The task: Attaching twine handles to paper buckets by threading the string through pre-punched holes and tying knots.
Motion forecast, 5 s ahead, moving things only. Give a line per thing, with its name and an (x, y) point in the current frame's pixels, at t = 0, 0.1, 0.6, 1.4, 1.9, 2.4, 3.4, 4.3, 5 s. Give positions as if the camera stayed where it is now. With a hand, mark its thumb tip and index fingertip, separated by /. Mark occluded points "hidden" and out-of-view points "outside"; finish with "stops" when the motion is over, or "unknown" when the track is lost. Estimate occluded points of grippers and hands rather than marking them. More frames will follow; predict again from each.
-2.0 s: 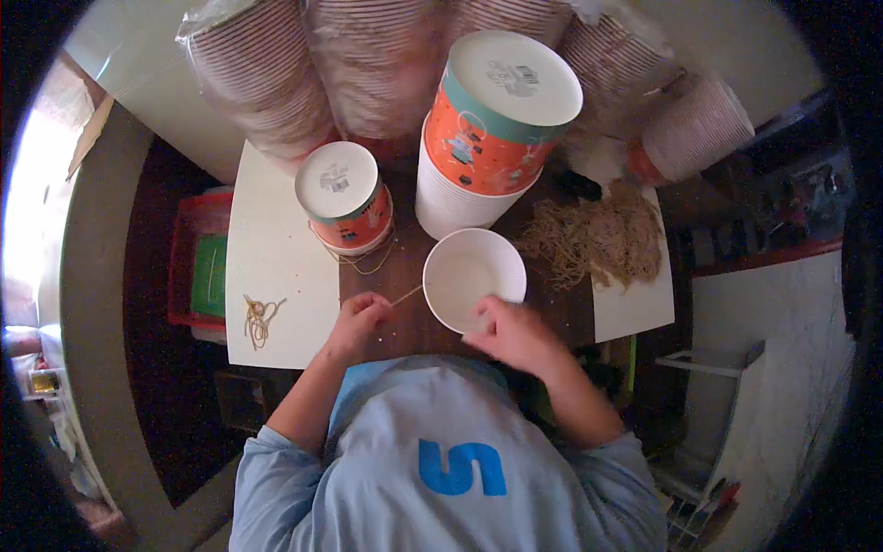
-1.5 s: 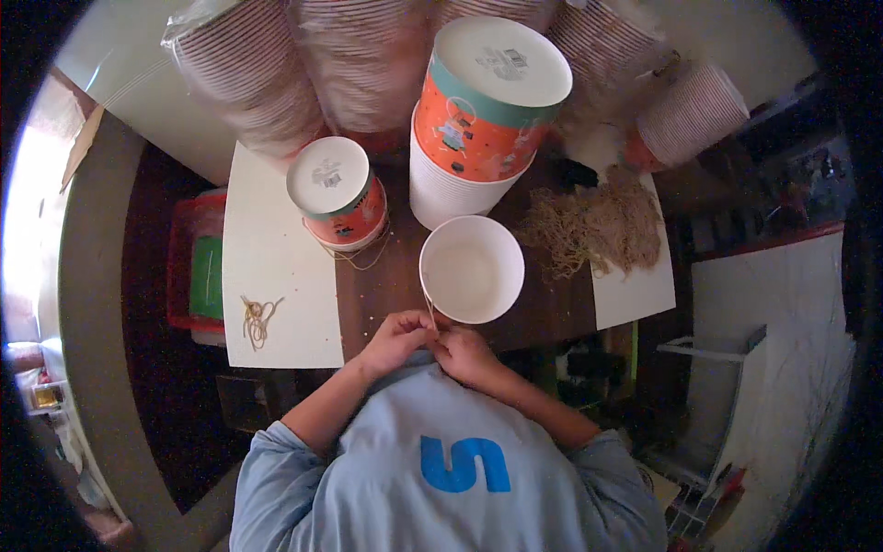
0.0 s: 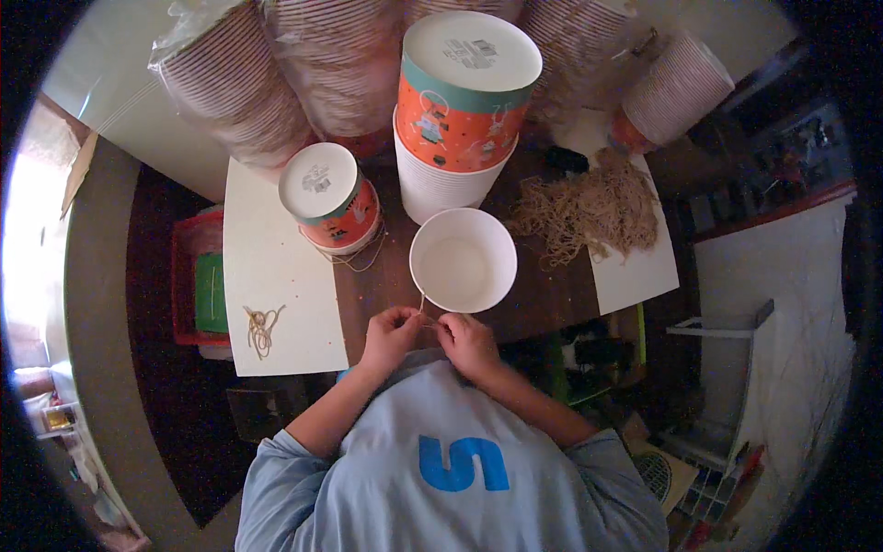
orange paper bucket with white inside: (464, 259) (464, 259) (464, 259) (464, 259) (464, 259) (464, 259) (430, 258) (430, 261) (439, 272)
piece of brown twine: (422, 312) (424, 312) (428, 312) (428, 317) (428, 315) (427, 315) (428, 320) (421, 326) (438, 349)
left hand: (419, 315)/(422, 317) (419, 317)/(425, 320) (421, 321)/(427, 328) (423, 325)/(421, 325) (422, 333)/(421, 315) (421, 330)/(422, 318) (415, 319)/(417, 319) (411, 343)/(415, 345) (418, 390)/(429, 392)
right hand: (439, 327)/(442, 322) (438, 325)/(440, 319) (432, 318)/(420, 320) (438, 315)/(425, 317) (435, 316)/(425, 311) (436, 313)/(426, 309) (447, 313)/(450, 306) (436, 333)/(436, 322) (450, 331)/(446, 323)

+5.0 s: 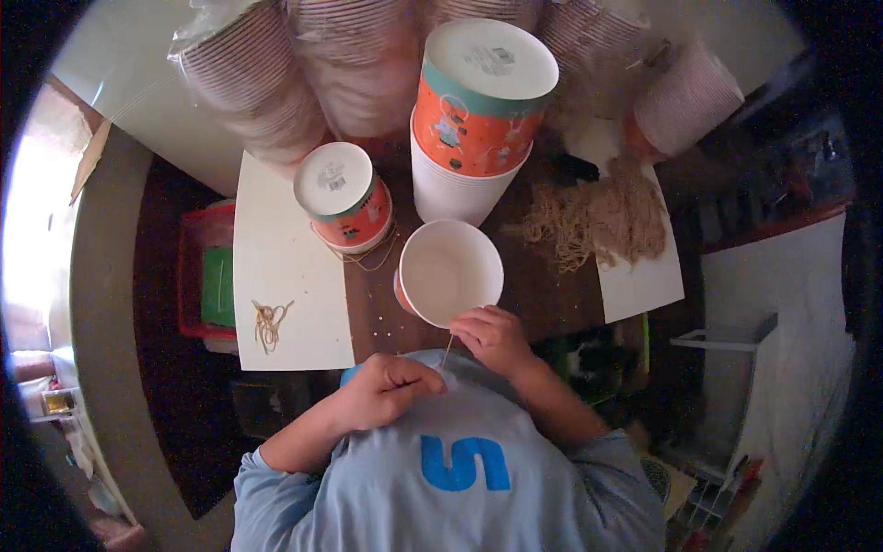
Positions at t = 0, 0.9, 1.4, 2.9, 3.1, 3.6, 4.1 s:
orange paper bucket with white inside: (450, 273) (482, 284) (482, 284) (482, 284) (484, 288) (481, 299) (497, 287)
piece of brown twine: (447, 349) (434, 289) (437, 320) (436, 282) (440, 255) (438, 258) (479, 259)
left hand: (426, 388)/(437, 391) (427, 290)/(433, 308) (425, 323)/(435, 332) (438, 299)/(436, 292) (439, 267)/(438, 256) (438, 265)/(435, 265) (449, 286)/(442, 275)
right hand: (459, 332)/(455, 324) (431, 320)/(426, 288) (483, 307)/(482, 291) (475, 287)/(477, 280) (491, 252)/(494, 251) (491, 261)/(490, 258) (483, 262)/(487, 260)

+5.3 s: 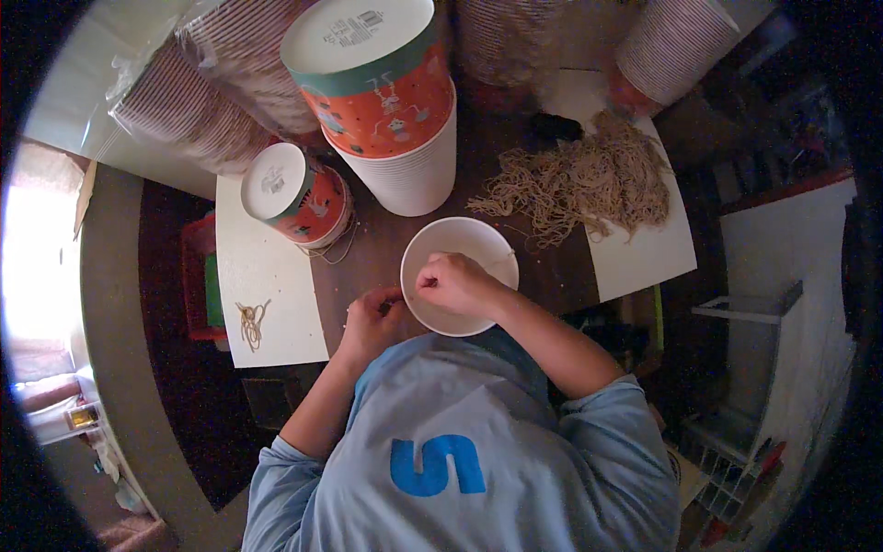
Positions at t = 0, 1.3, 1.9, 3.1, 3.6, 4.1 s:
orange paper bucket with white inside: (459, 273) (464, 266) (454, 273) (472, 256) (460, 261) (449, 268)
piece of brown twine: (413, 290) (406, 311) (421, 312) (405, 324) (436, 318) (431, 307)
left hand: (399, 303)/(402, 295) (374, 321)/(379, 324) (395, 310)/(399, 303) (358, 332)/(365, 336) (413, 305)/(425, 307) (425, 318)/(428, 314)
right hand: (421, 292)/(424, 288) (448, 328)/(452, 309) (440, 309)/(446, 302) (450, 320)/(463, 309) (453, 326)/(459, 317) (447, 279)/(450, 272)

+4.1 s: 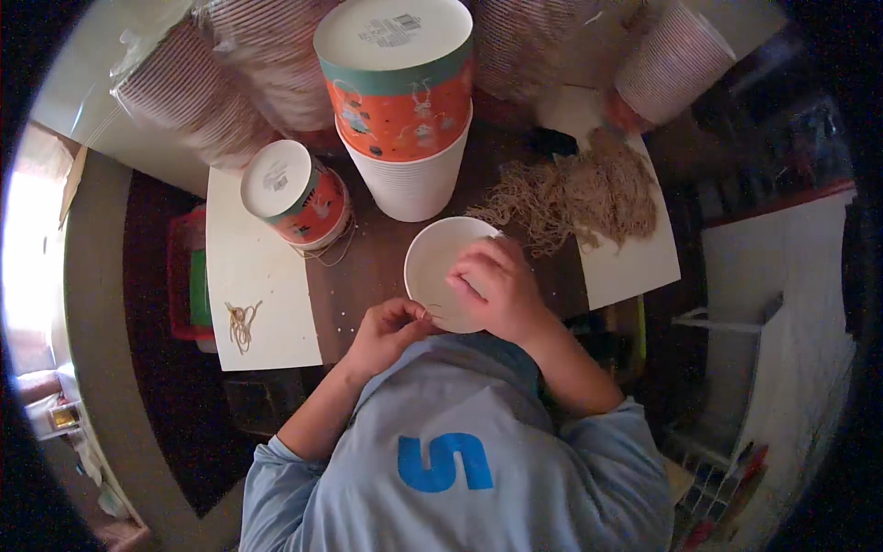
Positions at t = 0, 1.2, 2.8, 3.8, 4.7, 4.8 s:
orange paper bucket with white inside: (453, 275) (455, 272) (415, 251) (411, 255) stops
piece of brown twine: (433, 312) (422, 309) (410, 310) (406, 316) stops
left hand: (427, 323)/(430, 319) (409, 318)/(411, 315) (408, 323)/(406, 322) (402, 330)/(402, 325) (397, 330)/(396, 327) (398, 330)/(395, 325)
right hand: (456, 285)/(459, 278) (436, 320)/(437, 308) (434, 316)/(422, 313) (417, 329)/(413, 318) (426, 334)/(432, 323) (425, 334)/(433, 319)

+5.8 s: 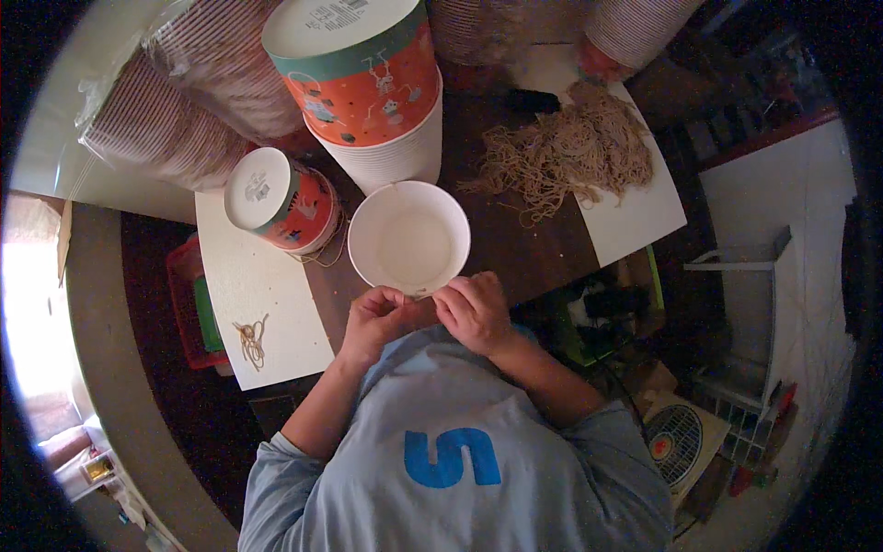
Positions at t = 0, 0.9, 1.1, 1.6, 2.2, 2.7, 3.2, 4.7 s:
orange paper bucket with white inside: (408, 240) (387, 246) (395, 242) (403, 241) (403, 242) (406, 242) (402, 242) (355, 272)
piece of brown twine: (419, 297) (414, 305) (416, 302) (419, 303) (417, 304) (416, 303) (420, 298) (395, 338)
left hand: (408, 307)/(406, 302) (410, 317)/(408, 316) (411, 316)/(407, 312) (412, 311)/(410, 305) (413, 315)/(414, 312) (402, 313)/(405, 311) (408, 311)/(412, 310) (310, 316)/(322, 298)
right hand: (443, 301)/(441, 292) (424, 305)/(414, 306) (426, 303)/(414, 303) (431, 299)/(416, 298) (429, 296)/(418, 297) (433, 300)/(427, 296) (439, 295)/(448, 282) (421, 240)/(406, 218)

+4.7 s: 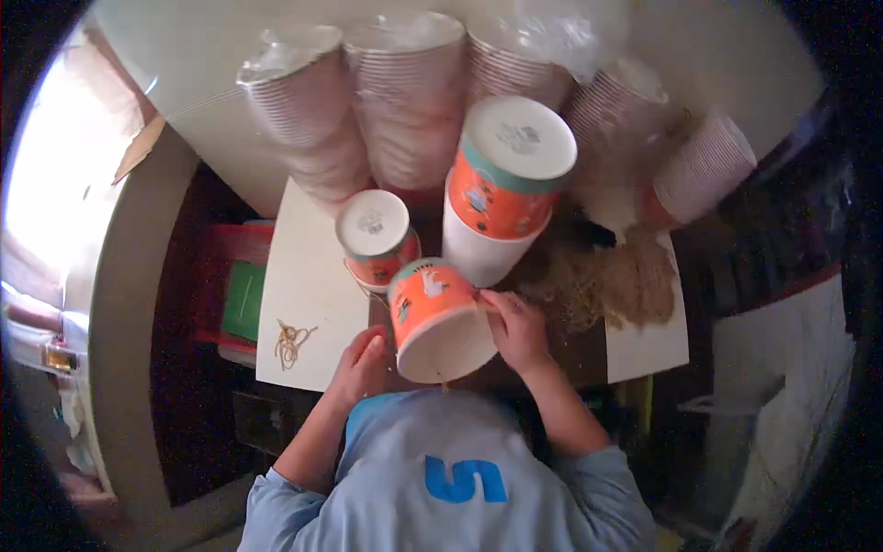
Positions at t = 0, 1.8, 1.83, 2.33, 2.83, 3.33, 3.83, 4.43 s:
orange paper bucket with white inside: (440, 317) (382, 237) stops
orange paper bucket with white inside: (508, 166) (715, 90) (713, 127) (479, 355) (475, 339) stops
piece of brown twine: hidden hidden hidden hidden (550, 312) (524, 335) (519, 333) (521, 311)
left hand: (382, 340)/(389, 330) (487, 245)/(446, 199) (483, 250)/(447, 207) (437, 341)/(447, 321) (436, 328)/(434, 307) (517, 336)/(514, 328) (508, 337)/(509, 325) (463, 313)/(467, 312)
right hand: (491, 312)/(486, 292) (756, 183)/(761, 168) (772, 211)/(768, 191) (524, 338)/(523, 334) (548, 318)/(554, 315) (526, 339)/(530, 331) (523, 338)/(527, 330) (619, 311)/(628, 298)

